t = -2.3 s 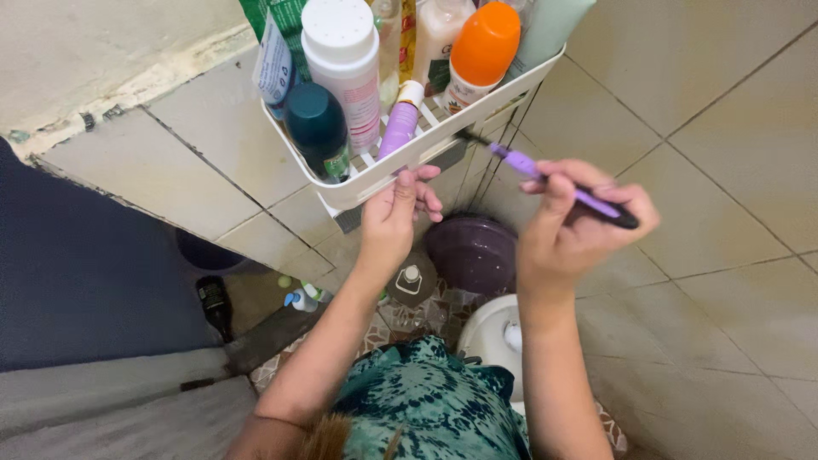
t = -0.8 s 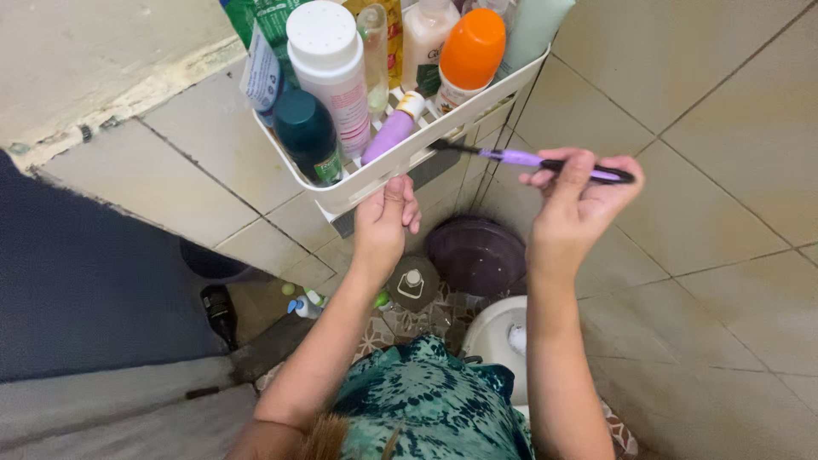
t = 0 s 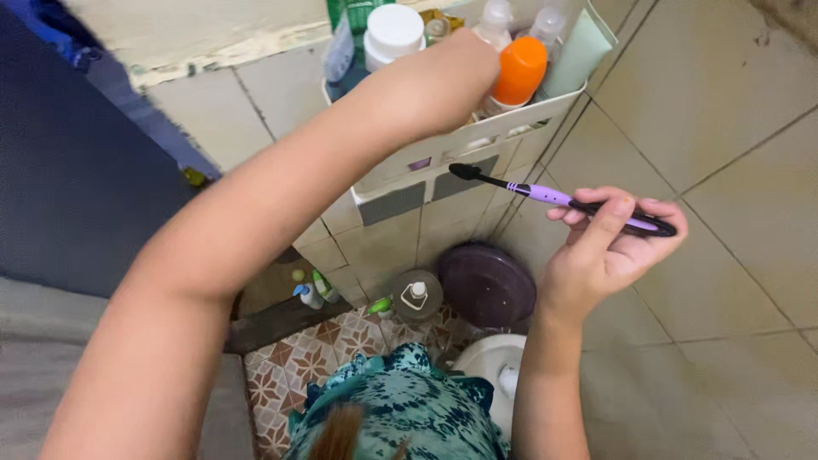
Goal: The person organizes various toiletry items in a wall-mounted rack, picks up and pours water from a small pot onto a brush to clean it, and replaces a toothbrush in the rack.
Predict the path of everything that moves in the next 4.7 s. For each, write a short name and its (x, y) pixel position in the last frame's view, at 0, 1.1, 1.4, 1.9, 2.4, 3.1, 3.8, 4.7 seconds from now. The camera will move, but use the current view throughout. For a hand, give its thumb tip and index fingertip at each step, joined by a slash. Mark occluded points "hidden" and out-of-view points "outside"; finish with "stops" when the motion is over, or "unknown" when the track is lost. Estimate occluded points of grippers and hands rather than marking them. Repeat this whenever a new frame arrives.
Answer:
purple and black toothbrush: (560, 199) (582, 184) (585, 177) (575, 181) (505, 134) (474, 135) (503, 151) (487, 144)
small lilac tube with white cap: (419, 162) (402, 140) (397, 150) (393, 126) hidden hidden hidden hidden
left hand: (461, 101)/(473, 95) (441, 132)/(441, 120) (434, 124)/(432, 115) (423, 101)/(428, 97) (435, 45)/(429, 45) (378, 95)/(381, 89) (361, 92)/(380, 75) (371, 83)/(392, 63)
right hand: (623, 199)/(638, 207) (625, 202)/(643, 207) (632, 194)/(648, 201) (625, 190)/(641, 200) (527, 145)/(553, 150) (494, 160)/(519, 166) (540, 168)/(567, 175) (517, 159)/(546, 165)

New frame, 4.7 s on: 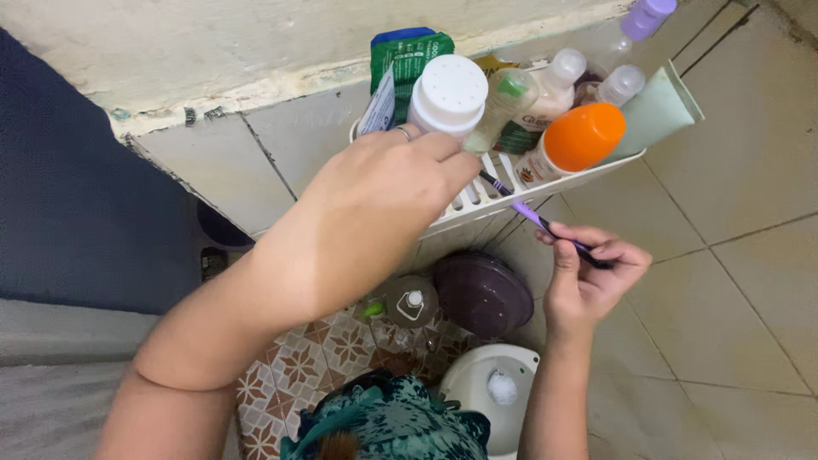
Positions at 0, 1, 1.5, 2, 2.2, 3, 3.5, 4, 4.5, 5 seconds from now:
purple and black toothbrush: (537, 220) (582, 234) (566, 222) (522, 224) (583, 221) (585, 227) (646, 274) (642, 244) (578, 227) (596, 226)
small lilac tube with white cap: hidden (445, 228) (431, 235) (439, 233) (436, 237) (479, 224) (505, 216) hidden hidden hidden
roll-on deodorant with orange cap: (575, 143) (575, 143) (575, 143) (575, 143) (575, 143) (575, 143) (575, 143) (575, 143) (531, 139) hidden
left hand: (423, 199)/(453, 178) (446, 232)/(463, 218) (437, 228)/(464, 216) (443, 233)/(465, 220) (439, 228)/(460, 217) (450, 225)/(464, 216) (505, 200)/(519, 192) (496, 171)/(496, 168) (546, 171)/(557, 101) (484, 155)/(499, 118)
right hand: (571, 245)/(606, 259) (641, 247)/(692, 231) (619, 227)/(658, 203) (577, 226)/(609, 207) (638, 222)/(682, 213) (653, 242)/(683, 240) (724, 307)/(746, 319) (707, 267)/(722, 275) (622, 241)/(653, 245) (643, 250)/(667, 266)

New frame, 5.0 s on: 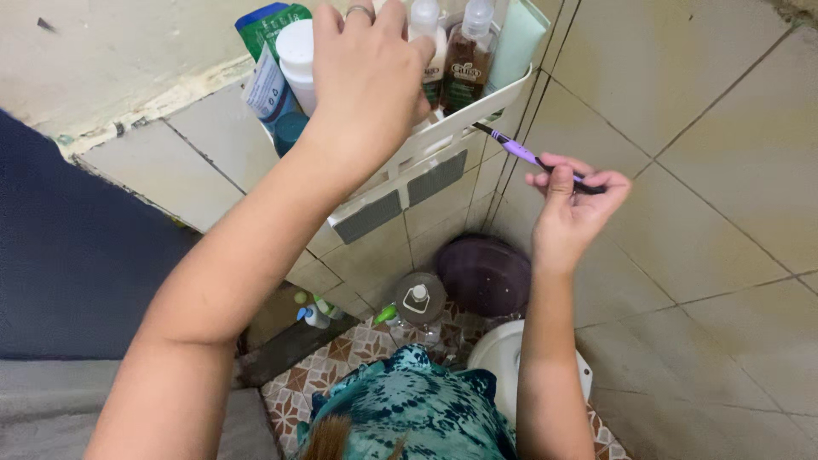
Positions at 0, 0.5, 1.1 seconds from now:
left hand: (411, 97)/(414, 61) (387, 115)/(401, 76) (374, 101)/(393, 100)
right hand: (567, 165)/(591, 178) (571, 142)/(591, 148) (578, 160)/(606, 173)

